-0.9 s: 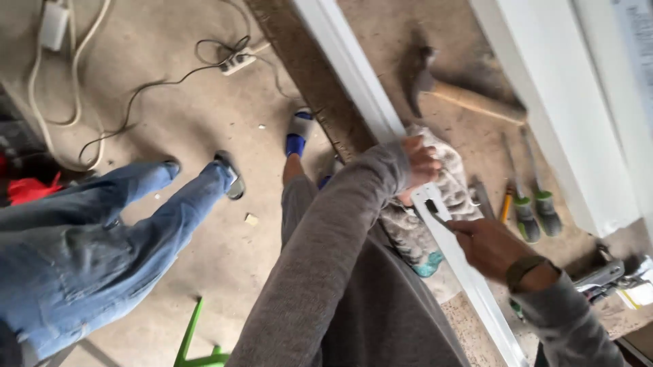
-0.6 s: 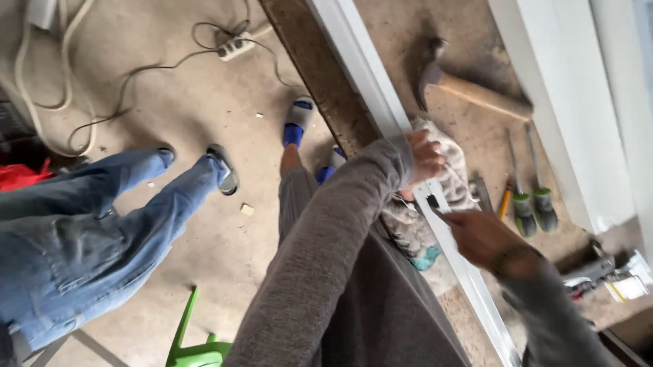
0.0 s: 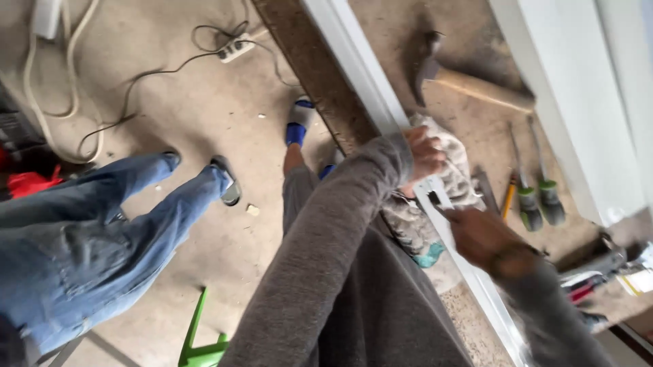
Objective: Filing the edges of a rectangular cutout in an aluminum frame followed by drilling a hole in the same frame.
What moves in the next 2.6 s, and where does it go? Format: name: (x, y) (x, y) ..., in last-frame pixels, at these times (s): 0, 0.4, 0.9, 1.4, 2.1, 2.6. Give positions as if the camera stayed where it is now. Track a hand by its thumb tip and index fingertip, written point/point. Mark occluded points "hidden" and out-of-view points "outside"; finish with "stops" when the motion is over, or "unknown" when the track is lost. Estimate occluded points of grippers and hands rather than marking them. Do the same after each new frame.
thin metal hand file: (444, 210) (439, 208) (483, 226) (445, 209) (458, 223) (497, 230)
left hand: (411, 197)/(431, 171) (409, 195)/(423, 169) (407, 203)/(433, 170) (401, 187)/(415, 168) (402, 192)/(413, 167) (400, 197)/(419, 168)
right hand: (445, 227)/(434, 215) (437, 224)/(425, 220) (503, 255)/(484, 235) (451, 229)/(436, 215) (476, 248)/(459, 230) (511, 262)/(496, 240)

